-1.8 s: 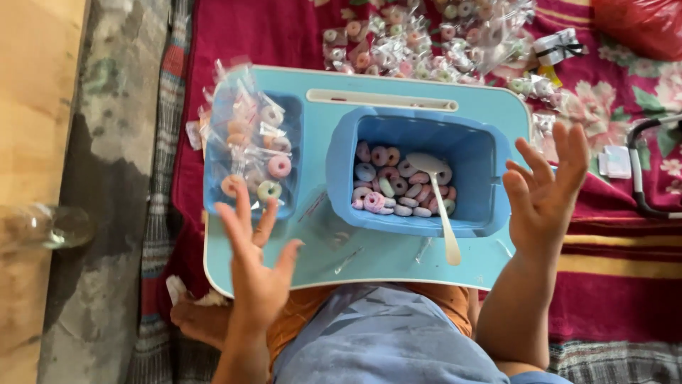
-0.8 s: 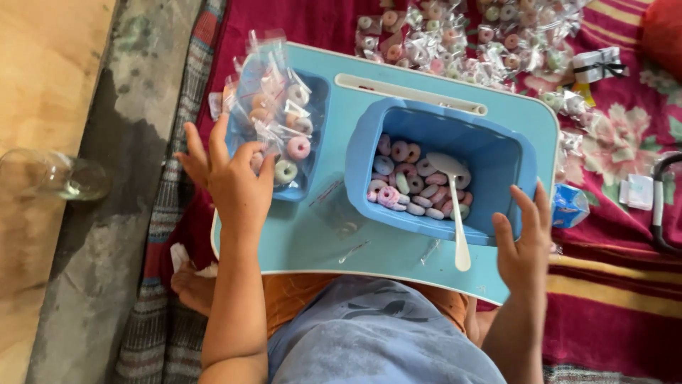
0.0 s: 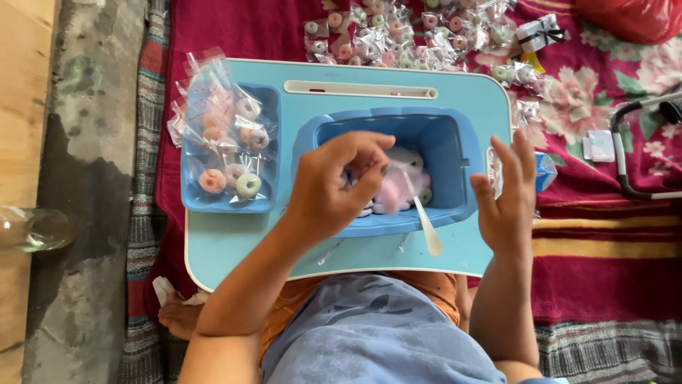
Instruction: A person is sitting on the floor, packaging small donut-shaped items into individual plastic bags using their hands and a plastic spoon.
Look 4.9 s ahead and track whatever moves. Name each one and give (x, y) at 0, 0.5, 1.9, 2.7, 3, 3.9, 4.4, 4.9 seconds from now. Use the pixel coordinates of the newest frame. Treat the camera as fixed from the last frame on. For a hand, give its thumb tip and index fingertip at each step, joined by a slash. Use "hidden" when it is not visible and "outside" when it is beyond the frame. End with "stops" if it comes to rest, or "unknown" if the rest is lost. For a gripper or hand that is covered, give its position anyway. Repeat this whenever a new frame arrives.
pink donut in clear bag: (394, 189) (393, 115) (378, 134) (381, 129) (396, 119) (387, 131) (393, 133) (395, 141)
left hand: (382, 165)/(380, 166) (376, 101)/(376, 106) (382, 110)/(395, 98) (383, 109)/(392, 91) (391, 108)/(391, 109) (381, 98)/(379, 102) (380, 106)/(386, 98) (378, 111)/(388, 109)
right hand: (475, 175)/(493, 137) (387, 133)/(398, 70) (393, 95)/(391, 86) (627, 109)/(612, 121) (493, 199)/(510, 183) (407, 100)/(405, 106) (411, 105)/(408, 94) (417, 117)/(407, 113)

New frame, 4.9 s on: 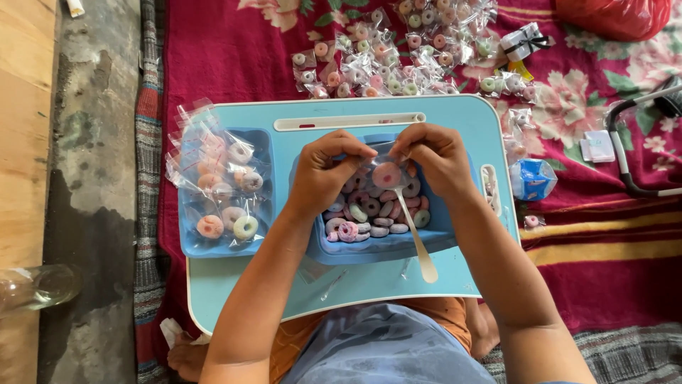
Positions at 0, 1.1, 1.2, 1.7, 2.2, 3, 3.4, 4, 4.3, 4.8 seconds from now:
pink donut in clear bag: (387, 173) (385, 166) (399, 182) hidden hidden hidden hidden hidden hidden hidden
orange donut in clear bag: (210, 226) (210, 226) (210, 226) (210, 226) (182, 226) (358, 173) (360, 171) (367, 173) (370, 168) (362, 179)
left hand: (365, 152)/(374, 151) (368, 155)/(361, 134) (328, 143)/(328, 125) (162, 219)/(153, 200) (157, 229)/(162, 222) (347, 147)/(348, 151) (346, 148)/(347, 154) (346, 153)/(344, 131) (349, 154)/(358, 150) (354, 165)/(360, 160)
right hand: (406, 151)/(395, 149) (399, 145)/(405, 129) (407, 155)/(410, 141) (462, 166)/(463, 149) (489, 174)/(486, 167) (362, 155)/(365, 139) (371, 152)/(372, 149) (380, 144)/(381, 127) (389, 143)/(381, 122) (365, 154)/(358, 152)

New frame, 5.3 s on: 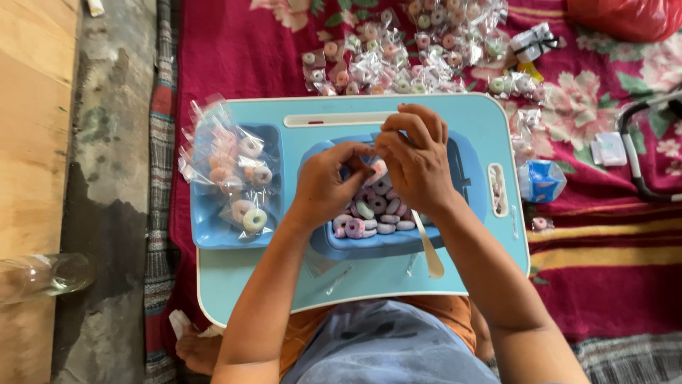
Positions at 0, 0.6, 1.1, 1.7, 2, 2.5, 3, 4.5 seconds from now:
orange donut in clear bag: (376, 170) (379, 162) (376, 164) (379, 156) (383, 162) (387, 167) (389, 166) hidden
left hand: (369, 171)/(373, 156) (364, 164)/(366, 160) (368, 143)/(369, 137) (366, 138)/(364, 135) (364, 140)/(364, 141) (365, 146)/(376, 142) (356, 147)/(371, 151) (347, 131)/(358, 125)
right hand: (378, 142)/(382, 150) (492, 208)/(502, 201) (414, 163)/(417, 133) (391, 130)/(390, 125) (396, 132)/(393, 131) (405, 140)/(396, 143) (412, 140)/(395, 142) (436, 112)/(438, 98)

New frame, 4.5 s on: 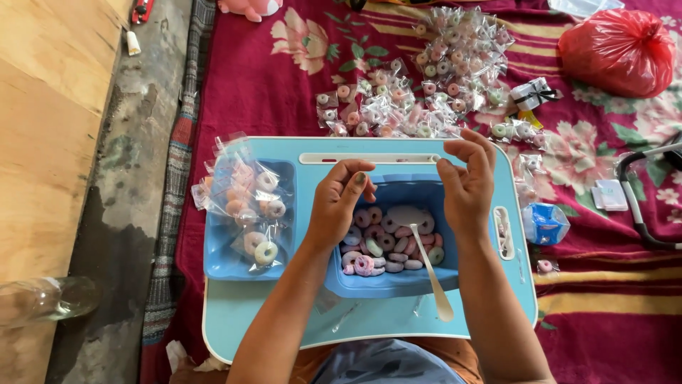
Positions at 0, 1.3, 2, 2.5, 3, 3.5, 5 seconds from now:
pale green donut in clear bag: (265, 252) (265, 252) (265, 252) (265, 252) (265, 252) (265, 252) (233, 264)
left hand: (362, 174)/(372, 169) (376, 180)/(380, 168) (380, 187)/(389, 177) (378, 185)/(386, 178) (194, 261)/(200, 247) (184, 254)/(189, 246) (215, 260)/(219, 258)
right hand: (446, 159)/(447, 147) (405, 190)/(405, 175) (430, 229)/(429, 225) (473, 246)/(489, 209) (379, 124)/(393, 119) (478, 217)/(464, 166) (434, 271)/(440, 274)

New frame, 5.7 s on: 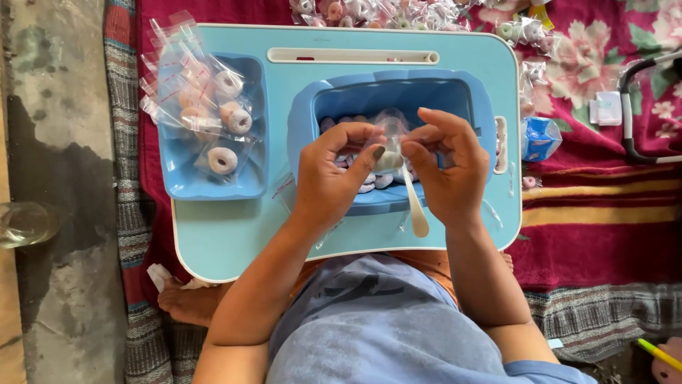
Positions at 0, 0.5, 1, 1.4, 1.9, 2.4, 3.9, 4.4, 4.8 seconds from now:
pale green donut in clear bag: (389, 157) (394, 155) (383, 163) (391, 162) (401, 163) (403, 159) (380, 155) (380, 159) (394, 159)
left hand: (382, 147)/(381, 133) (383, 142)/(396, 123) (390, 153)/(403, 144) (394, 162)/(402, 157) (397, 164)/(410, 155) (401, 157)/(413, 148) (361, 144)/(371, 141) (364, 146)/(374, 142) (386, 145)/(394, 141)
right hand: (404, 142)/(420, 112) (423, 131)/(435, 103) (405, 144)/(404, 140) (400, 145)/(401, 139) (415, 140)/(411, 146) (421, 133)/(414, 141) (525, 175)/(526, 153) (530, 170)/(537, 171) (464, 157)/(472, 123)

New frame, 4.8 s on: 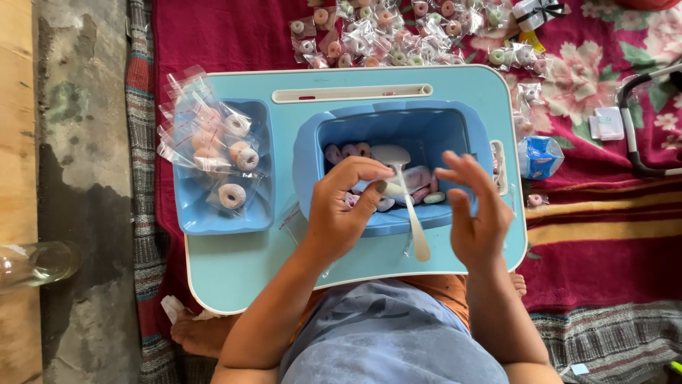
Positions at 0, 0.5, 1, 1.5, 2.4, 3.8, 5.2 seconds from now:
pale green donut in clear bag: (392, 191) (390, 191) (392, 195) (400, 201) (402, 202) (394, 190) hidden
left hand: (382, 180)/(390, 176) (384, 178)/(392, 175) (382, 179)/(389, 171) (381, 182)/(389, 174) (380, 185)/(388, 187) (397, 199)/(395, 174) (356, 254)/(356, 238)
right hand: (458, 187)/(463, 156) (411, 176)/(402, 171) (409, 181)/(405, 177) (419, 176)/(415, 174) (436, 187)/(417, 191) (402, 190)/(412, 175) (438, 206)/(431, 202)

